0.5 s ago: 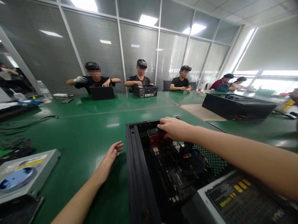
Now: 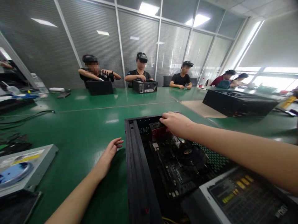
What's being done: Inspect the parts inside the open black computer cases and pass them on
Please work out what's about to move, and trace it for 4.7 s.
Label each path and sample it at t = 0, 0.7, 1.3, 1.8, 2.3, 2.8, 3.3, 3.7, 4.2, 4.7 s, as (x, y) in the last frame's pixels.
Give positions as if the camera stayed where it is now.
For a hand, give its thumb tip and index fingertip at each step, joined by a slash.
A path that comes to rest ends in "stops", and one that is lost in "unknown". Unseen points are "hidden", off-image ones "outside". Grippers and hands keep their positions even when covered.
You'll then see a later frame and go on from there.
open black computer case with red graphics card: (191, 174) (196, 178) (151, 150) (123, 132) (99, 96) stops
left hand: (115, 145)/(121, 140) (116, 146)/(122, 143) (101, 142)/(109, 140) (52, 149)/(59, 146) (82, 142)/(84, 141) (100, 143)/(98, 140) (109, 145)/(107, 142) (112, 149)/(111, 147) (78, 142)/(102, 138) (78, 140)/(100, 137)

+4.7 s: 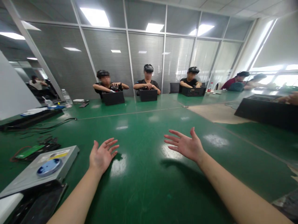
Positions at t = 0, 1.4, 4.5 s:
open black computer case with wide drive bays: (268, 112) (268, 112) (168, 171)
left hand: (97, 141)/(113, 139) (120, 149)/(119, 149) (111, 142)/(114, 148)
right hand: (192, 127)/(170, 131) (184, 129)/(168, 137) (169, 147)/(169, 138)

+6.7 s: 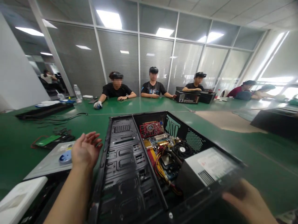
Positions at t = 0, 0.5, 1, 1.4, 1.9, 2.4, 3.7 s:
open black computer case with wide drive bays: (163, 162) (146, 161) (134, 112) (133, 95) stops
open black computer case with teal fan: (277, 121) (277, 121) (277, 121) (277, 121) (277, 121) (215, 117) (223, 171)
right hand: (213, 182)/(213, 172) (201, 189)/(195, 187) (153, 136)/(145, 129) (160, 145)/(159, 138) (172, 149)/(169, 143) (211, 119)/(219, 115) (185, 143)/(183, 135)

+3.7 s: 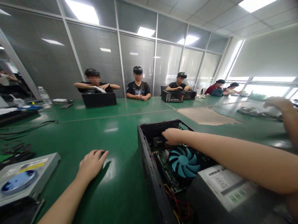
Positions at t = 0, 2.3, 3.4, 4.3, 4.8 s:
open black computer case with teal fan: (196, 171) (130, 123) (139, 98) stops
open black computer case with black fan: (189, 95) (189, 95) (189, 95) (189, 95) (197, 121)
left hand: (106, 152)/(105, 152) (98, 149)/(96, 156) (101, 150)/(100, 155) (113, 155)/(111, 154) (114, 154)/(112, 156)
right hand: (166, 144)/(164, 136) (137, 139)/(141, 136) (166, 141)/(166, 138) (165, 142)/(164, 139) (177, 118)/(183, 116)

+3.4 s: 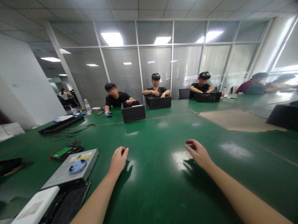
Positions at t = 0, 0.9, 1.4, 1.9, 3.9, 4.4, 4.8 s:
open black computer case with black fan: (284, 116) (284, 116) (226, 124) (216, 137) hidden (188, 168) (148, 132)
left hand: (128, 148)/(127, 153) (137, 154)/(135, 153) (137, 154)/(136, 155) (138, 152)/(137, 153) unknown
right hand: (187, 145)/(186, 142) (185, 147)/(184, 143) (198, 122)/(206, 119) (180, 132)/(186, 130) unknown

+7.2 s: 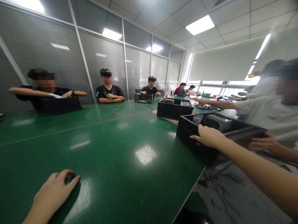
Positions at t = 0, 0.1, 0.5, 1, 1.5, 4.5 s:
open black computer case with red graphics card: (214, 137) (214, 137) (212, 156) (156, 169) (156, 169) hidden
left hand: (79, 175)/(73, 174) (79, 175)/(73, 174) (78, 172)/(72, 173) (70, 168)/(73, 167) (69, 170)/(73, 168) (0, 194)/(11, 188)
right hand: (193, 135)/(200, 129) (196, 135)/(198, 130) (153, 138)/(158, 138) (182, 176)/(157, 164) outside unknown

